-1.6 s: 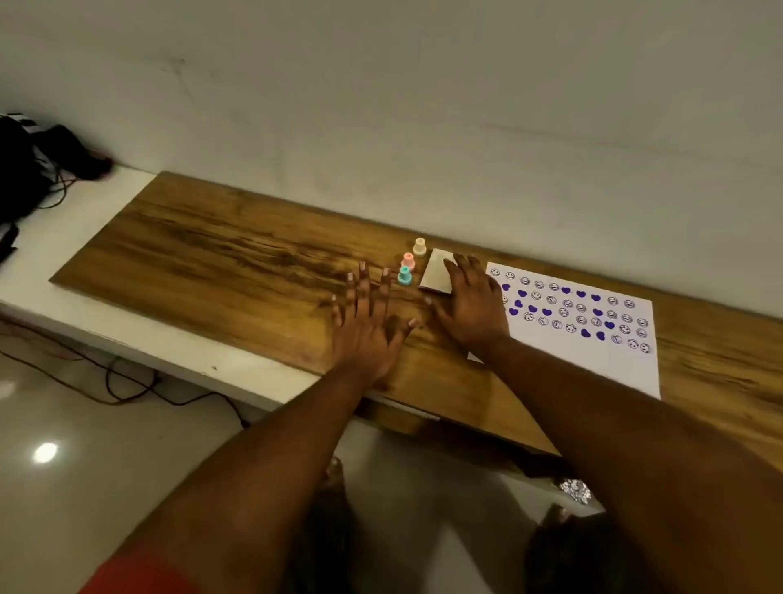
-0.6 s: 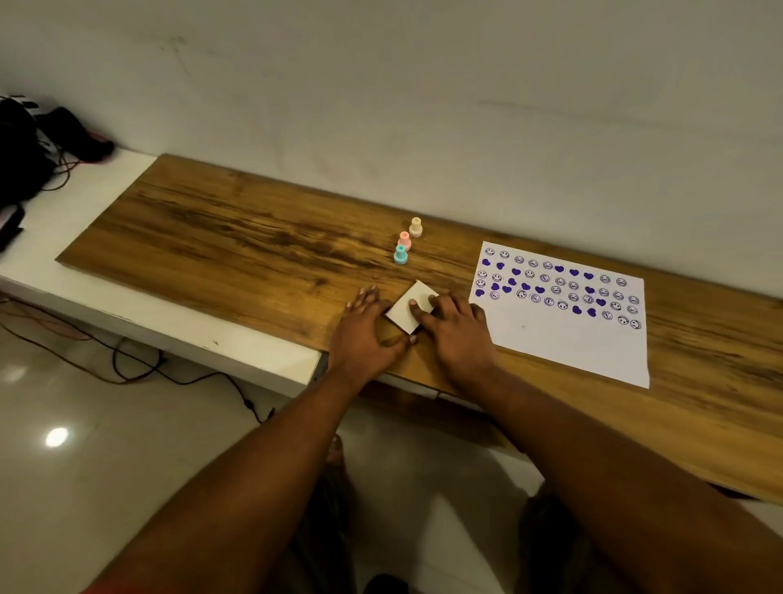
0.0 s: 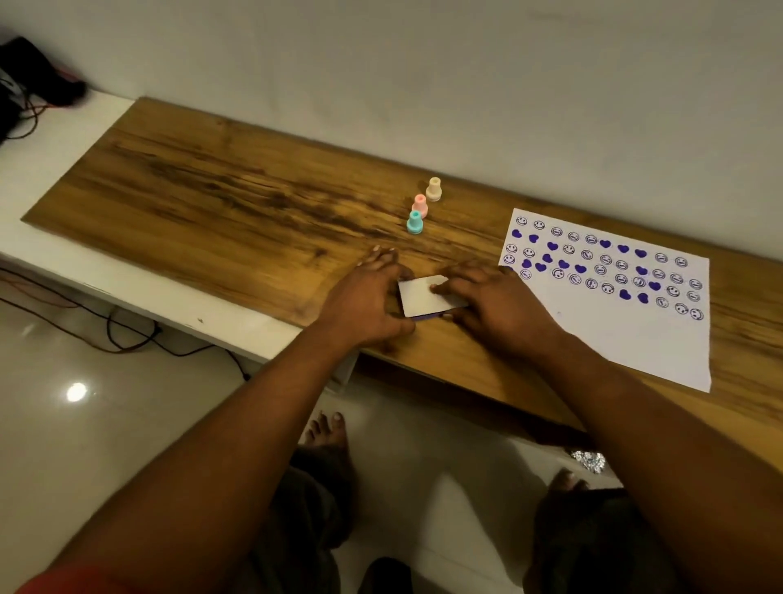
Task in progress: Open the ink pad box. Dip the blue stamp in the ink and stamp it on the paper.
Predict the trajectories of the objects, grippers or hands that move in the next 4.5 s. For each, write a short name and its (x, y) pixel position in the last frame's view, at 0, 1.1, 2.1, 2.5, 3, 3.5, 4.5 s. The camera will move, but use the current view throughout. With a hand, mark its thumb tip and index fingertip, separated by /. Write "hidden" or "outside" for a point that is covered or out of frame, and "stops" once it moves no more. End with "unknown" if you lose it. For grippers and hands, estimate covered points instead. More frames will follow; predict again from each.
ink pad box with white lid: (431, 298) (436, 301) (445, 304) stops
blue stamp: (415, 222) (415, 222) (415, 222) (415, 222) (415, 222) (410, 222) (378, 259)
left hand: (414, 322)/(411, 268) (409, 321)/(403, 266) (413, 324)/(414, 264) (419, 321)/(424, 263) (411, 321)/(409, 252) (370, 294)/(363, 244) (376, 287)/(358, 243)
right hand: (446, 310)/(432, 280) (450, 265)/(444, 270) (466, 250)/(463, 241) (464, 255)/(456, 243) (446, 237)/(443, 218) (412, 236)/(411, 205) (375, 261)/(370, 246)

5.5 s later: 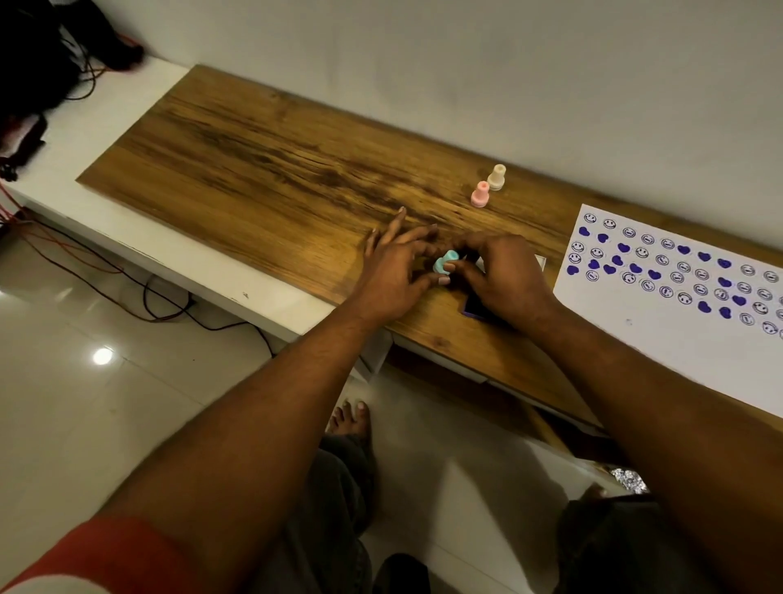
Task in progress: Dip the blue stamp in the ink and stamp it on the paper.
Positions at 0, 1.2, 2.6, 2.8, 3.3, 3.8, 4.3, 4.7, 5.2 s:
blue stamp: (447, 262) (488, 290) (535, 272) (614, 264) (631, 275) (617, 277) (613, 279) (620, 276) (660, 234)
left hand: (444, 277)/(440, 259) (451, 288)/(451, 258) (479, 259)/(485, 233) (543, 264)/(550, 234) (644, 363)/(631, 324) (629, 359)/(623, 323) (626, 360)/(622, 326) (628, 362)/(624, 325) (628, 339)/(627, 303)
right hand: (449, 260)/(445, 250) (494, 291)/(490, 270) (535, 278)/(538, 255) (612, 271)/(622, 250) (638, 277)/(642, 263) (620, 278)/(627, 264) (620, 280)/(623, 268) (627, 274)/(634, 265) (672, 231)/(674, 231)

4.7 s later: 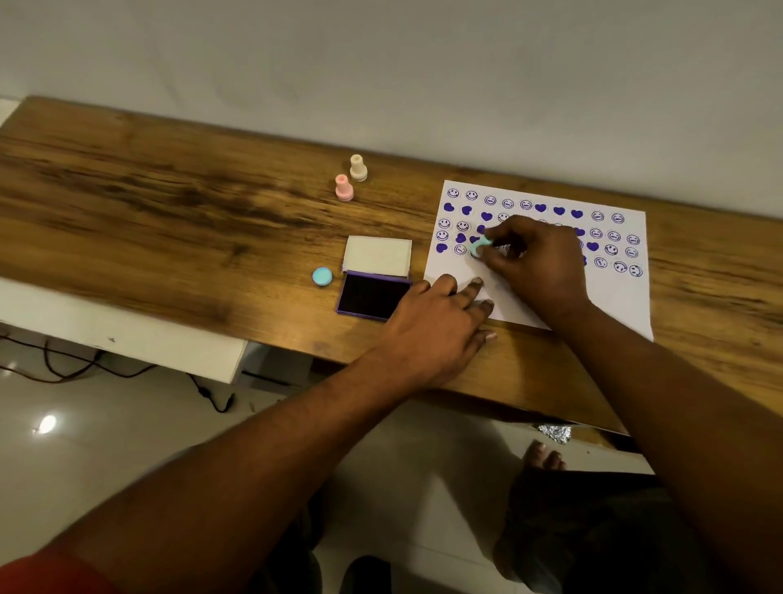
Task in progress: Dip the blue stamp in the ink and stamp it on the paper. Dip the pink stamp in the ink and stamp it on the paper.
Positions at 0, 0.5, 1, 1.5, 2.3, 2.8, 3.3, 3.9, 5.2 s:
blue stamp: (480, 246) (506, 199) (384, 220) (310, 270) (318, 273) (316, 269) stops
pink stamp: (344, 187) (344, 187) (344, 187) (344, 187) (344, 187) (344, 187) (344, 187) (344, 187) (334, 217)
left hand: (492, 328)/(490, 293) (482, 307)/(483, 272) (325, 260)/(319, 237) (320, 293)/(306, 258) (323, 289)/(312, 259) (320, 287)/(313, 259) (320, 288)/(311, 259) (322, 282)/(308, 254) (321, 237)/(313, 214)
right hand: (482, 243)/(489, 233) (511, 194)/(518, 193) (385, 221)/(394, 206) (310, 267)/(310, 252) (318, 276)/(314, 262) (316, 274)/(318, 264) (315, 275)/(317, 263) (317, 234)/(327, 211) (316, 216)/(317, 206)

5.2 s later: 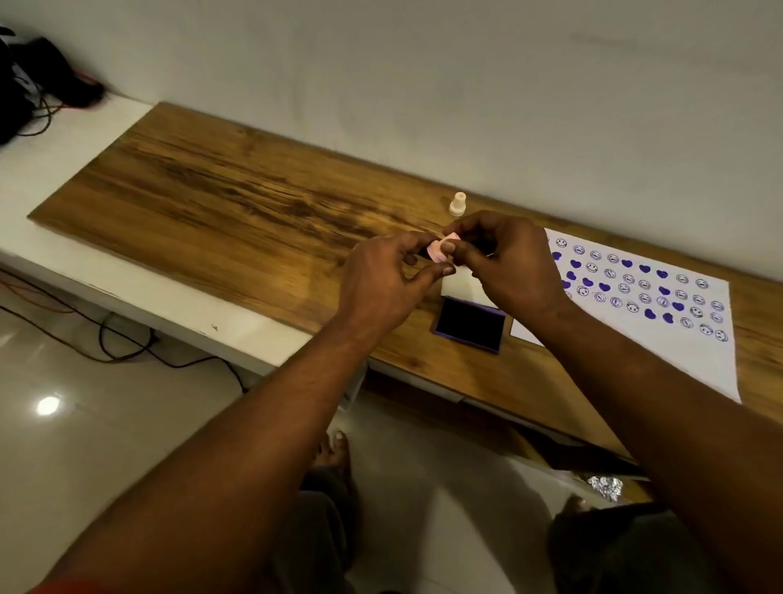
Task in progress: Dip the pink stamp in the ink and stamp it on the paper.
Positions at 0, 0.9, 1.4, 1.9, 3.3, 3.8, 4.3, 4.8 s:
pink stamp: (447, 245) (471, 304) (469, 313) (469, 314) (592, 293) (587, 297) (586, 295) (619, 254)
pink stamp cap: (437, 251) (405, 249) (394, 257) (395, 276) (456, 257) (455, 259) (456, 264) (485, 280)
left hand: (452, 262)/(440, 240) (421, 257)/(409, 243) (408, 263)/(395, 249) (402, 283)/(394, 265) (470, 267)/(453, 250) (468, 270)/(454, 251) (467, 274)/(452, 256) (498, 289)/(479, 266)
right hand: (448, 243)/(447, 233) (470, 306)/(470, 290) (471, 314)/(472, 301) (472, 313)/(472, 301) (593, 296)/(601, 286) (588, 298)/(597, 290) (586, 299)/(595, 292) (621, 256)/(629, 250)

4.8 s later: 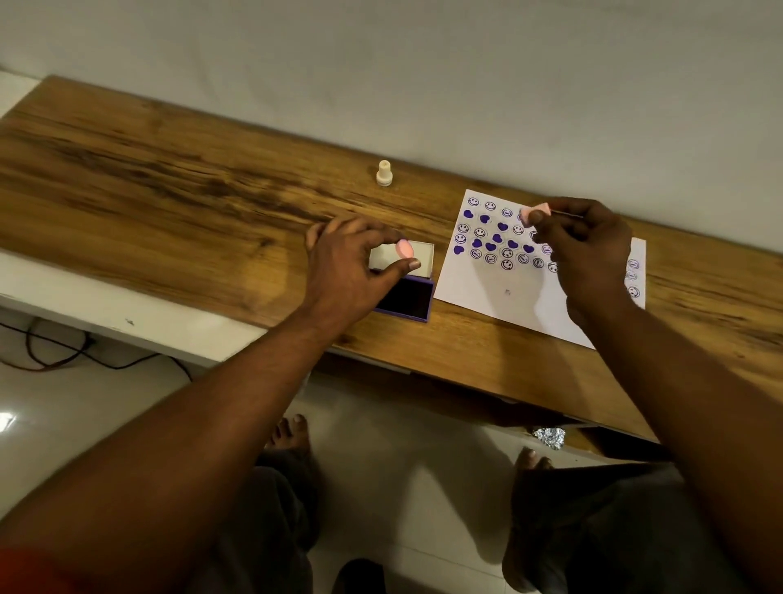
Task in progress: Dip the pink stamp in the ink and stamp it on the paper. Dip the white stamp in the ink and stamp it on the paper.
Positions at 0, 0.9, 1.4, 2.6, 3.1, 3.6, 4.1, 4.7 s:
blue stamp: hidden hidden hidden (299, 265) (323, 240) (351, 232) stops
pink stamp: (535, 213) (424, 241) (388, 243) (345, 260) stops
pink stamp cap: (405, 249) (411, 248) (376, 248) hidden hidden hidden hidden hidden
left hand: (417, 257)/(400, 235) (424, 257)/(412, 238) (388, 258)/(374, 238) (318, 279)/(309, 206) (335, 257)/(335, 152) (315, 254)/(290, 169) (312, 262)/(303, 208) (311, 256)/(297, 199)
right hand: (533, 215)/(543, 209) (421, 244)/(431, 227) (383, 246)/(395, 232) (338, 255)/(339, 229) (321, 246)/(316, 228) (356, 235)/(347, 222) (356, 245)/(350, 220) (379, 188)/(370, 167)

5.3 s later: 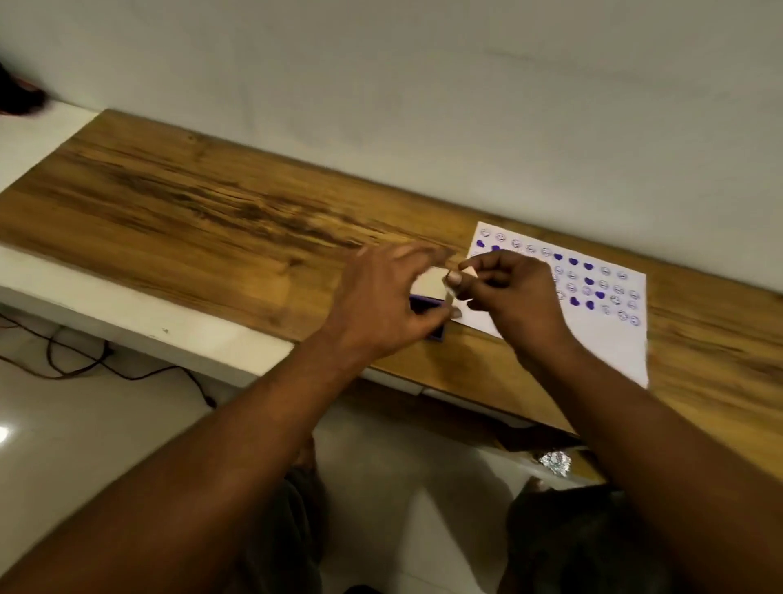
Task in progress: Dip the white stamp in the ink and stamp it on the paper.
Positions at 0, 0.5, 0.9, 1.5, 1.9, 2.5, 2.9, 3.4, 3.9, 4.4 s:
white stamp: (459, 278) (449, 306) (435, 292) (434, 294) (422, 307) (423, 305) (542, 262) (544, 289) (536, 292) (533, 292)
white stamp cap: hidden (441, 315) (428, 300) (425, 347) (421, 360) (423, 361) (475, 353) (523, 364) stops
left hand: (455, 300)/(449, 249) (453, 323)/(449, 298) (435, 309)/(431, 290) (437, 349)/(435, 322) (435, 359)/(427, 338) (437, 363)/(425, 340) (487, 360)/(483, 331) (541, 373)/(533, 347) (538, 379)/(527, 355) (536, 379)/(527, 354)
right hand: (449, 277)/(462, 273) (447, 309)/(451, 288) (437, 290)/(441, 273) (436, 297)/(433, 275) (424, 307)/(424, 293) (428, 306)/(426, 290) (539, 269)/(547, 249) (544, 291)/(546, 276) (536, 295)/(540, 280) (538, 293)/(542, 284)

